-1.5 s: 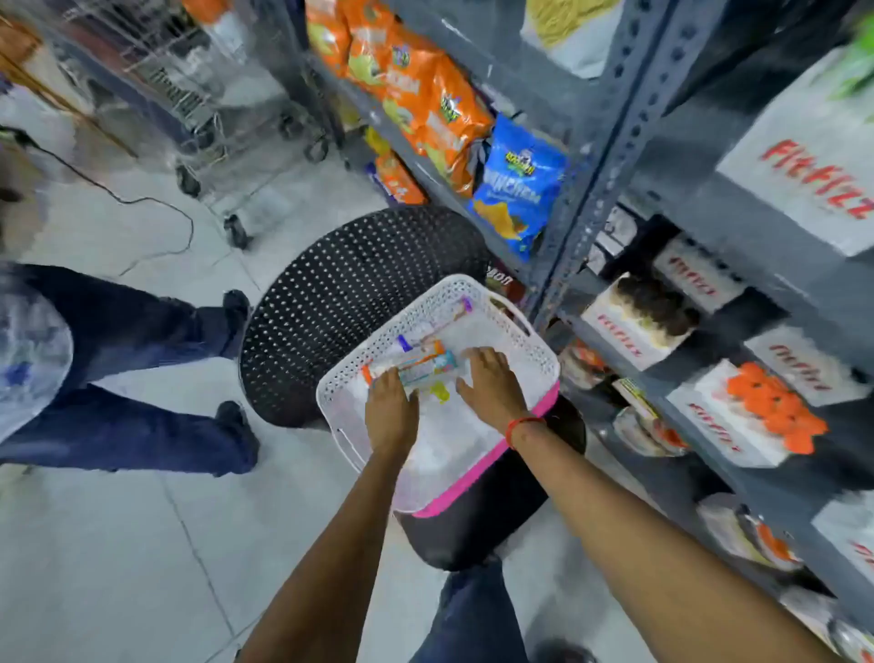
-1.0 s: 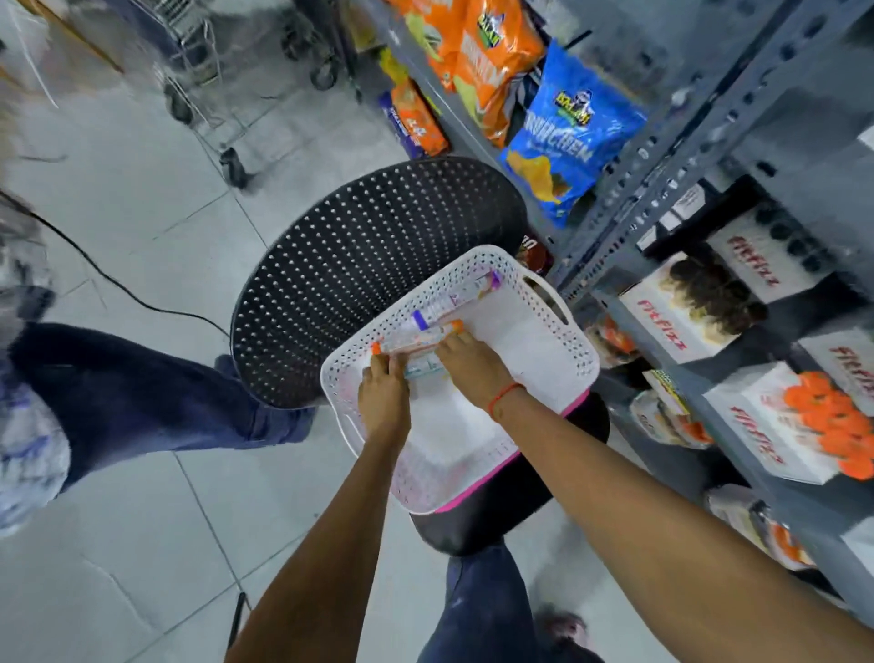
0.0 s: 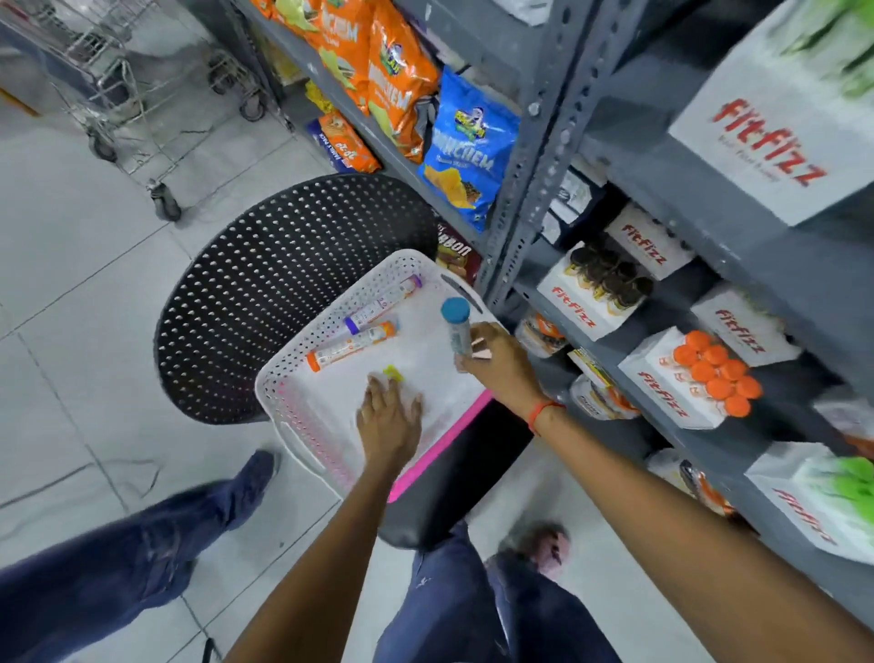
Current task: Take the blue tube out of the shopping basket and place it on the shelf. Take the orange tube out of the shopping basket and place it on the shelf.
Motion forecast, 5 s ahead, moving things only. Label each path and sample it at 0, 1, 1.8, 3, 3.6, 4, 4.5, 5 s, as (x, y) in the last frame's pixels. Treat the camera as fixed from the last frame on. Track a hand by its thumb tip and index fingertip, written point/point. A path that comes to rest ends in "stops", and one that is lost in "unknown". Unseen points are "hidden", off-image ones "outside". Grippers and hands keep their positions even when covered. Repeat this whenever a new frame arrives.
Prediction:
blue-capped tube: (459, 332) outside outside outside outside stops
orange-capped tube: (351, 346) (351, 346) (351, 346) (351, 346) (351, 346) (351, 346) (346, 351) (364, 366)
left hand: (415, 396)/(389, 375) (813, 388)/(819, 337) outside (866, 437)/outside (640, 355)/(635, 294) (363, 425)/(325, 393) (348, 438)/(312, 415) (343, 438)/(312, 420)
right hand: (460, 356)/(465, 339) outside outside outside (803, 318)/(860, 276) (396, 336)/(397, 313) (366, 346)/(355, 338) (374, 368)/(374, 358)

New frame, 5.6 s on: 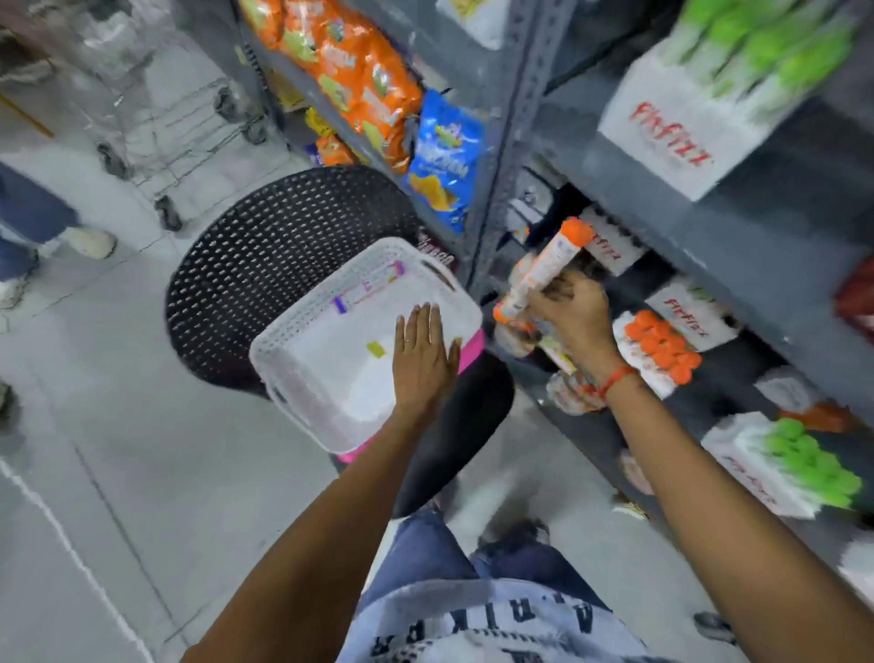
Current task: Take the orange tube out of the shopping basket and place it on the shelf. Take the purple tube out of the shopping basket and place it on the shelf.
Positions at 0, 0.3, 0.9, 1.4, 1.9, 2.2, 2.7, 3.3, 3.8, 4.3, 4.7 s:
orange-capped tube: (544, 269) (813, 300) outside outside outside outside outside outside hidden hidden hidden
left hand: (453, 341)/(430, 312) (646, 334)/(637, 282) (843, 371)/(809, 287) (850, 373)/(813, 287) (855, 374)/(819, 288) (856, 377)/(822, 289) (857, 376)/(821, 289) (849, 365)/(816, 284) (496, 304)/(472, 266) (313, 369)/(276, 349) (311, 381)/(279, 362)
right hand: (528, 296)/(536, 285) (761, 322)/(805, 308) outside outside outside outside outside outside (612, 256)/(629, 223) (369, 327)/(368, 303) (350, 298)/(341, 290)

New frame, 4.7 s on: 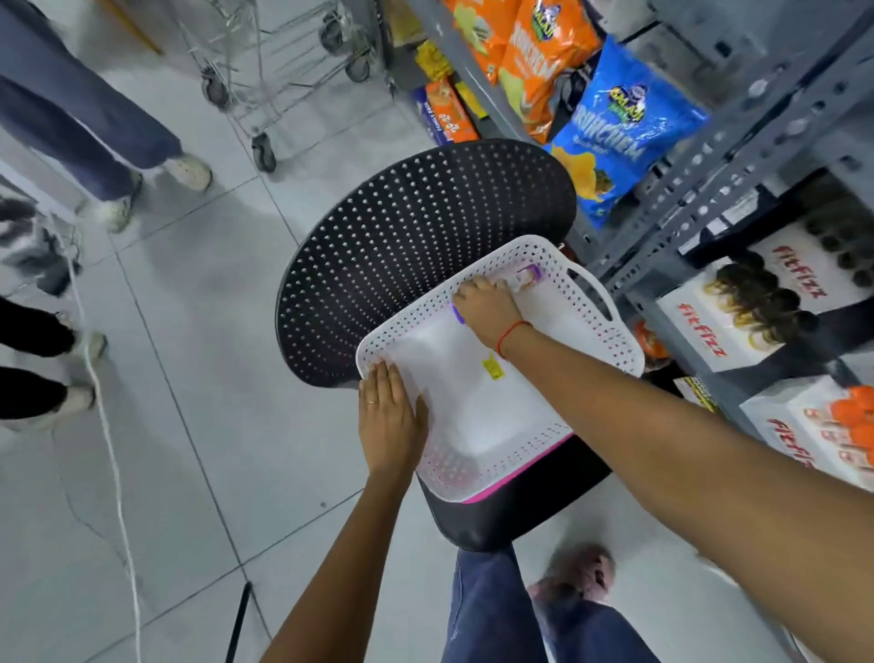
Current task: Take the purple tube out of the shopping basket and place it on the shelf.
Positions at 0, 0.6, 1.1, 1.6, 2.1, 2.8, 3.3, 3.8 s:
purple-capped tube: (497, 293) (612, 323) outside hidden outside outside outside outside
left hand: (420, 401)/(387, 372) (523, 380)/(505, 340) outside outside outside outside outside outside
right hand: (477, 306)/(464, 292) (629, 331)/(647, 297) outside unknown

